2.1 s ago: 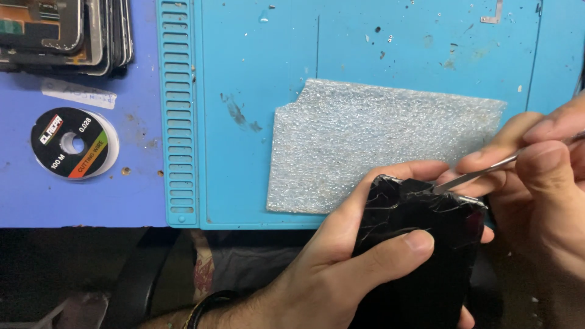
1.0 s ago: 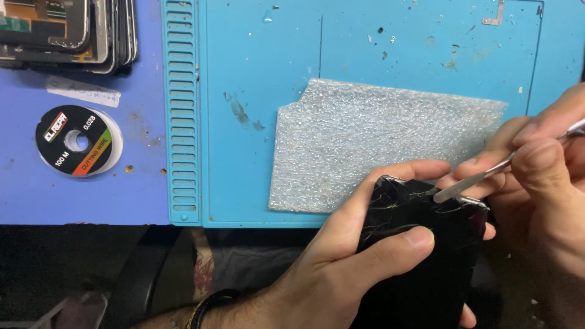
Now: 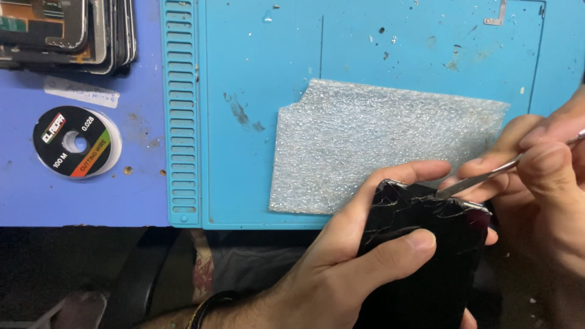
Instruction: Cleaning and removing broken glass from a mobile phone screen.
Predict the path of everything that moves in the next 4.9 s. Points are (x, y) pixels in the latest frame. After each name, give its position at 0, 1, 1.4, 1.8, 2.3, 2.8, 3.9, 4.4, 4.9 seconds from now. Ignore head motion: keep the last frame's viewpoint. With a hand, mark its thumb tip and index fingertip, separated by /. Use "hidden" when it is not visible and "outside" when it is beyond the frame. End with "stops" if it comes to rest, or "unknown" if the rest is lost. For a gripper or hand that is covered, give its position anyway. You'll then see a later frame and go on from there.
flat metal pry tool: (523, 160) (517, 159) (514, 158) (516, 156) (519, 155) (520, 152) (525, 148) (524, 156) (528, 153)
left hand: (411, 242)/(429, 190) (413, 236)/(433, 186) (414, 233)/(433, 185) (412, 242)/(430, 191) (414, 245)/(433, 194) (420, 244)/(439, 181) (421, 239)/(439, 180) (420, 237)/(435, 181) (418, 240)/(433, 179)
right hand: (546, 140)/(532, 139) (540, 144)/(529, 142) (536, 148)/(525, 143) (530, 144)/(523, 145) (534, 132)/(526, 141) (528, 123)/(521, 140) (547, 127)/(532, 138) (552, 142)/(534, 145) (549, 142)/(532, 145)

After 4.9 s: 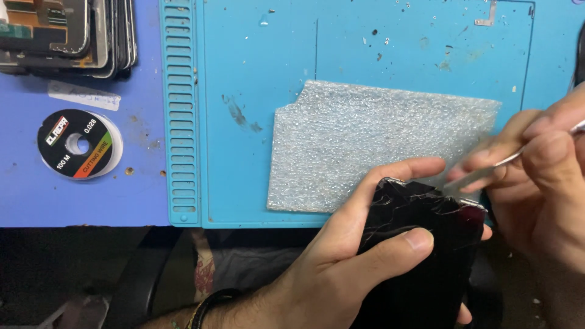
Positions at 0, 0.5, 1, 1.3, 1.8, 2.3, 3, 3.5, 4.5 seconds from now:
flat metal pry tool: (526, 151) (534, 146) (524, 151) (520, 148) (519, 147) (523, 134) (490, 145) (484, 145) hidden
left hand: (417, 237)/(432, 177) (418, 243)/(432, 187) (413, 245)/(429, 190) (416, 237)/(427, 184) (414, 236)/(426, 184) (415, 250)/(426, 192) (419, 255)/(433, 189) (422, 254)/(438, 186) (408, 256)/(420, 195)
right hand: (547, 139)/(530, 143) (565, 129)/(539, 140) (546, 130)/(525, 133) (545, 128)/(527, 132) (547, 126)/(524, 130) (555, 112)/(530, 113) (510, 121)/(498, 107) (499, 125)/(488, 117) (567, 157)/(556, 177)

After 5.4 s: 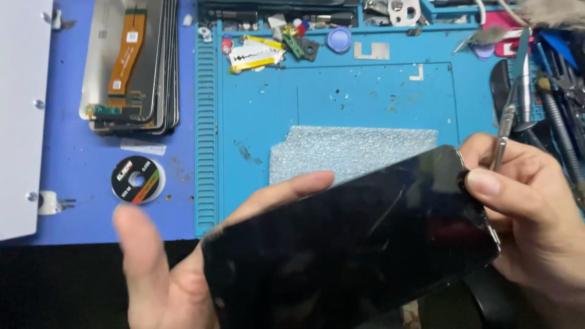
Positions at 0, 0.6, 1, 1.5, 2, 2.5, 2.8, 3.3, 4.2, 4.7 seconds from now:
cracked black phone screen: (352, 247) (289, 223) (297, 224) (305, 217) (309, 211) (309, 212) (308, 213) (307, 213) (307, 213) (312, 214)
flat metal pry tool: (501, 146) (451, 183) (556, 220) (496, 172) (482, 170) (480, 174) (481, 175) (478, 175) (479, 172) (519, 190)
white foam sheet: (356, 170) (354, 181) (369, 172) stops
left hand: (149, 182)/(342, 179) (355, 238)/(364, 163) (349, 229)/(348, 176) (355, 219)/(354, 178) (353, 209)/(357, 170) (354, 206)/(356, 172) (355, 204)/(357, 170) (353, 206)/(355, 172) (352, 204)/(354, 174) (356, 213)/(361, 177)
right hand: (467, 176)/(458, 179) (426, 222)/(438, 219) (557, 169)/(523, 197) (512, 169)/(497, 166) (497, 161)/(484, 154) (488, 165)/(479, 154) (490, 165)/(483, 160) (484, 162)/(471, 162) (484, 163)/(477, 157) (550, 175)/(518, 160)

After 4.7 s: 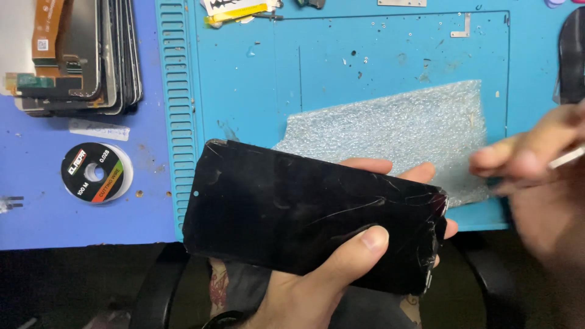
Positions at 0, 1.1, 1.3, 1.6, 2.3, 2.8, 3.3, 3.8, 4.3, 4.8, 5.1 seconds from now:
flat metal pry tool: (569, 157) outside outside (579, 143) (569, 119) (558, 156) (533, 157) (533, 163) (523, 163) (535, 157) (528, 161)
left hand: (380, 222)/(375, 160) (375, 234)/(378, 168) (380, 238)/(378, 167) (383, 242)/(380, 169) (381, 231)/(377, 162) (377, 220)/(370, 157) (379, 216)/(373, 156) (384, 219)/(377, 161) (381, 215)/(381, 161) (376, 213)/(376, 156) (382, 210)/(374, 155)

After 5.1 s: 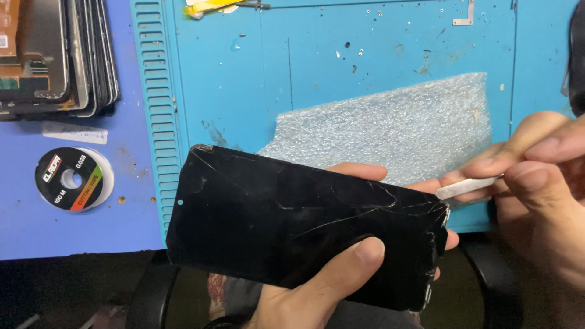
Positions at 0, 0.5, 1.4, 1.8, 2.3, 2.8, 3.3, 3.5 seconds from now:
cracked black phone screen: (307, 228) (307, 227) (302, 231) (316, 237) (312, 234) (316, 230) stops
flat metal pry tool: (536, 169) (531, 160) outside outside outside (578, 150) (513, 156) (514, 160)
left hand: (377, 234)/(369, 165) (379, 235)/(371, 168) (377, 243)/(375, 169) (392, 255)/(384, 173) (391, 251)/(379, 171) (389, 256)/(390, 173) (391, 259)/(413, 206) (390, 258)/(419, 210)
right hand: (531, 164)/(534, 154) (516, 156)/(525, 155) outside/(582, 170) outside unknown

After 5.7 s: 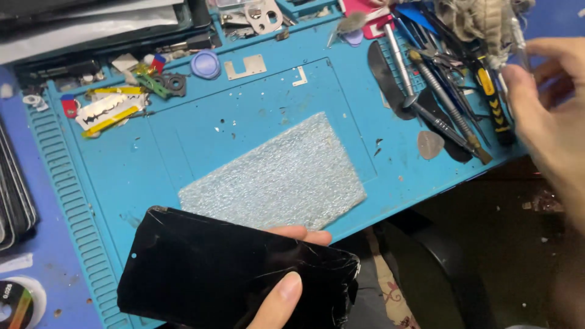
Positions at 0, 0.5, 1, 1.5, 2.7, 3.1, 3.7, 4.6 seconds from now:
cracked black phone screen: (238, 279) (251, 290) (261, 304) (215, 272) hidden hidden hidden (225, 238)
curved metal tweezers: (444, 64) (444, 64) hidden hidden (299, 152) (304, 153) (308, 156) (313, 156)
left hand: (301, 272)/(289, 236) (316, 292)/(304, 251) (326, 305)/(308, 259) (263, 270)/(264, 211) unknown
right hand: (517, 72)/(526, 64) (558, 66)/(570, 50) (445, 44)/(455, 33) (424, 86)/(417, 79) (308, 158)/(308, 129) (312, 160)/(316, 140) (315, 161)/(320, 142) (318, 164)/(320, 139)

